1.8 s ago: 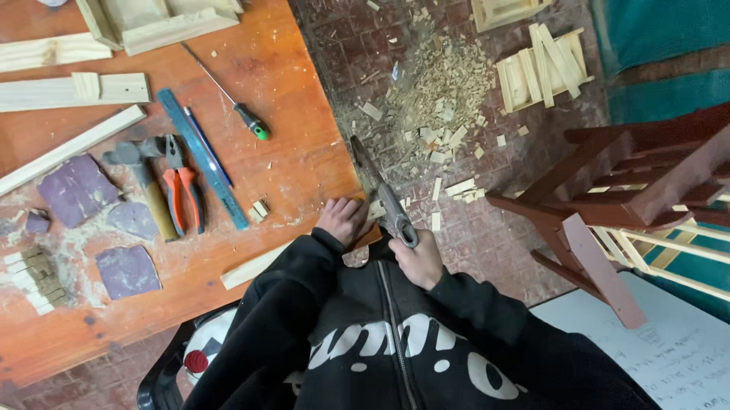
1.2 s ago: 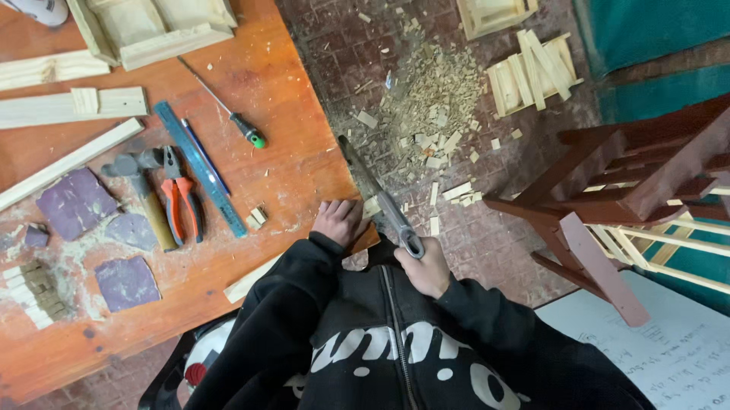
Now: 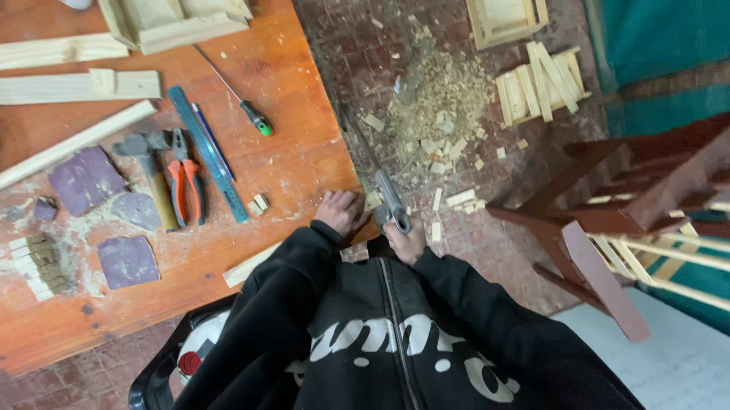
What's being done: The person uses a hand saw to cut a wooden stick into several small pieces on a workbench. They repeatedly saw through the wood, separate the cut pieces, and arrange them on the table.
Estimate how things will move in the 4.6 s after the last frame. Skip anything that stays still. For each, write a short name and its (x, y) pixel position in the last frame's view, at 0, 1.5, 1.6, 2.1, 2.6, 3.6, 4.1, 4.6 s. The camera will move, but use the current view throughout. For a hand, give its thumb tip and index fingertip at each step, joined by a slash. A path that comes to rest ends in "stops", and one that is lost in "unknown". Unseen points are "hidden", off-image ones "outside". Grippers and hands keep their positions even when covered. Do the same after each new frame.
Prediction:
hacksaw with grey handle: (378, 174) (304, 127) (299, 118) (294, 121) (296, 127) (296, 127) (298, 118) (399, 158)
left hand: (369, 210)/(363, 198) (369, 221)/(357, 210) (363, 225)/(353, 222) (362, 226)/(356, 215) (362, 226)/(359, 215) (363, 226)/(358, 216) (361, 226)/(355, 221) (361, 221)/(359, 210)
right hand: (387, 226)/(396, 239) (318, 211)/(332, 212) (320, 205)/(328, 195) (348, 176)/(351, 177) (373, 212)/(374, 199) (372, 210)/(372, 198) (342, 201)/(335, 187) (410, 214)/(418, 231)

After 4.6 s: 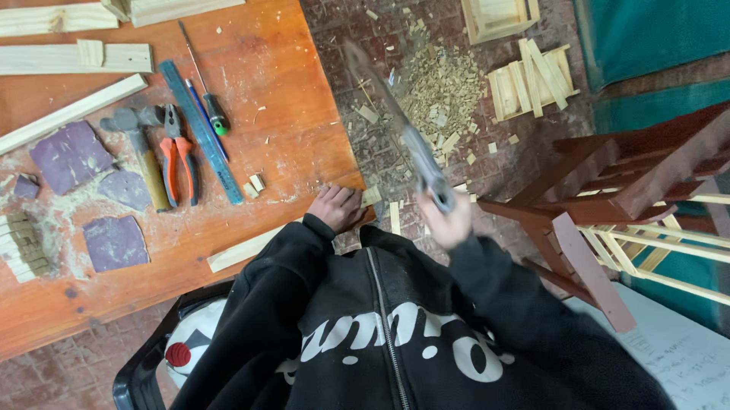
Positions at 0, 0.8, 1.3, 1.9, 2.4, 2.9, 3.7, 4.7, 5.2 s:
hacksaw with grey handle: (405, 131) (395, 180) (377, 165) (372, 162) (370, 154) (372, 152) (371, 154) (367, 149) (375, 160)
pale wooden stick: (246, 249) (243, 242) (242, 238) (244, 231) (245, 229) (244, 228) (245, 231) (246, 250) (246, 248)
right hand: (412, 194)/(419, 211) (411, 244)/(415, 255) (383, 220)/(389, 234) (382, 211)/(387, 222) (376, 204)/(380, 214) (375, 203)/(378, 212) (374, 206)/(381, 217) (374, 197)/(380, 207) (383, 213)/(389, 222)

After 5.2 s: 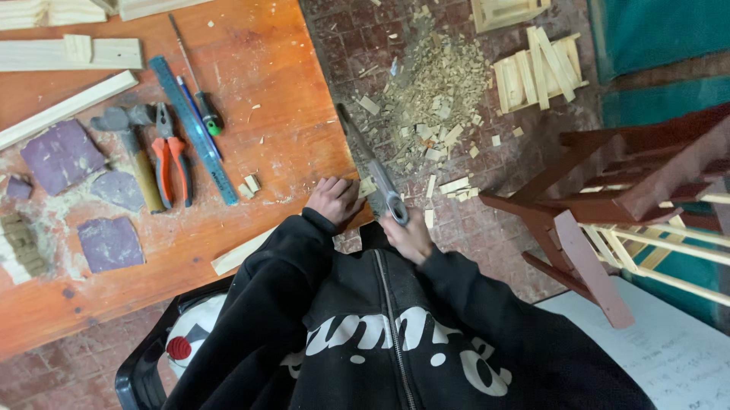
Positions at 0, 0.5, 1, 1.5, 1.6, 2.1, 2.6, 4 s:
hacksaw with grey handle: (374, 166) (372, 163) (373, 167) (316, 108) (298, 104) (373, 3) (285, 81) (285, 81)
left hand: (362, 198)/(357, 185) (365, 198)/(359, 185) (360, 197)/(357, 186) (349, 199)/(340, 202) (344, 205)/(337, 204) (301, 232)/(292, 222) (306, 233)/(299, 219) (294, 261)/(287, 255)
right hand: (382, 219)/(388, 229) (380, 214)/(383, 229) (379, 212)/(384, 223) (344, 203)/(354, 199) (330, 199)/(337, 189) (344, 119)/(354, 97) (348, 178)/(348, 178) (336, 277)/(337, 269)

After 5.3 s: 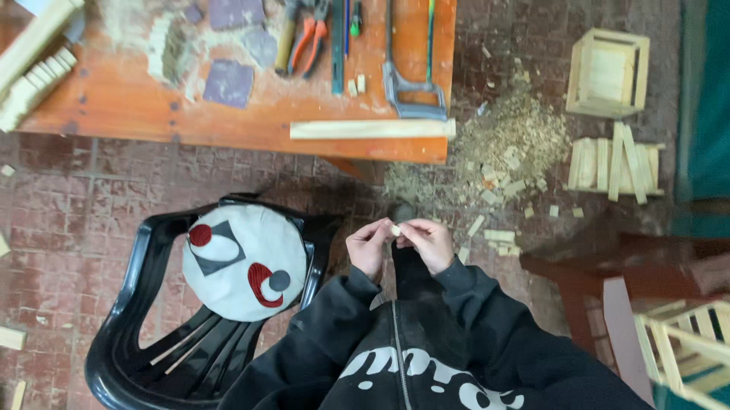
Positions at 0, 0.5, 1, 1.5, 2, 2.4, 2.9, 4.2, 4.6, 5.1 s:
hacksaw with grey handle: (413, 48) (413, 48) (413, 48) (413, 48) (428, 90) (459, 122) (565, 142) (550, 198) (559, 195) (567, 184)
pale wooden stick: (367, 130) (367, 130) (367, 130) (367, 130) (367, 130) (367, 130) (393, 203) (366, 184) stops
small wooden block: (395, 229) (387, 209) (385, 206) (377, 160) (385, 164) stops
left hand: (391, 221)/(387, 216) (381, 203)/(375, 198) (377, 203)/(375, 202) (349, 172)/(348, 168) (379, 188)/(383, 184) (414, 200)/(412, 194) (458, 230)/(457, 206) (459, 226)/(457, 212) stops
right hand: (402, 227)/(400, 226) (386, 215)/(387, 202) (391, 207)/(392, 198) (379, 156)/(375, 154) (410, 193)/(416, 190) (422, 225)/(424, 208) (528, 211)/(536, 222) (482, 272)/(484, 292) (485, 272)/(486, 294) (485, 262)/(490, 282)

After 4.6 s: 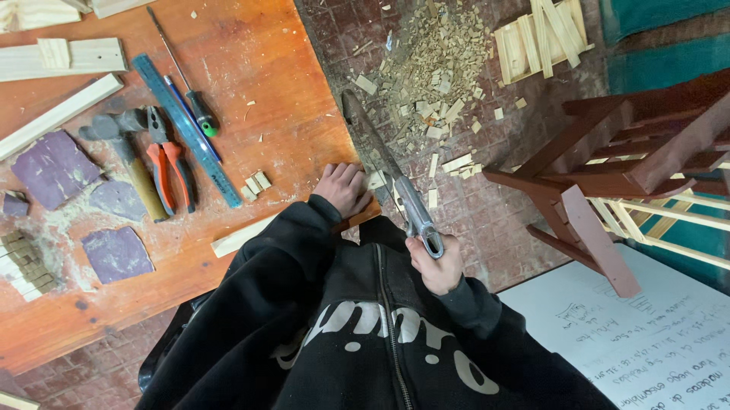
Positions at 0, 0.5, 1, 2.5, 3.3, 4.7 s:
hacksaw with grey handle: (392, 177) (391, 173) (390, 171) (375, 149) (371, 142) (370, 149)
right hand: (409, 236)/(420, 261) (402, 230)/(415, 250) (401, 230)/(407, 244) (377, 197)/(388, 202) (376, 189)/(387, 195) (374, 194)/(383, 202)

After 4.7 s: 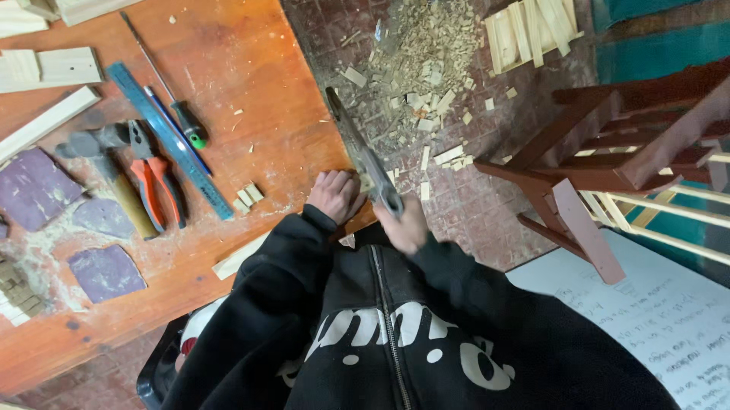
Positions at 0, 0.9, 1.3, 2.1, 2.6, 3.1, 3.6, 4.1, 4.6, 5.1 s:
hacksaw with grey handle: (365, 156) (373, 161) (374, 170) (373, 162) (367, 153) (381, 179) (365, 152) (367, 114) (334, 127) (420, 109)
pale wooden stick: (240, 257) (241, 258) (243, 260) (246, 260) (245, 262) (245, 268) (246, 265) (246, 265) (276, 229) (336, 151)
left hand: (365, 192)/(353, 184) (360, 193)/(356, 185) (364, 197)/(356, 189) (366, 197)/(353, 195) (363, 196)/(352, 191) (368, 192)/(355, 181) (363, 192)/(356, 181) (366, 193)/(355, 184) (354, 221)/(348, 212) (343, 231)/(341, 222)
right hand: (373, 209)/(381, 214) (383, 207)/(394, 221) (384, 219)/(389, 225) (389, 208)/(394, 221) (376, 197)/(391, 214) (399, 236)/(407, 250) (372, 194)/(379, 199) (392, 209)/(408, 218) (348, 206)/(357, 203) (383, 178)/(396, 164)

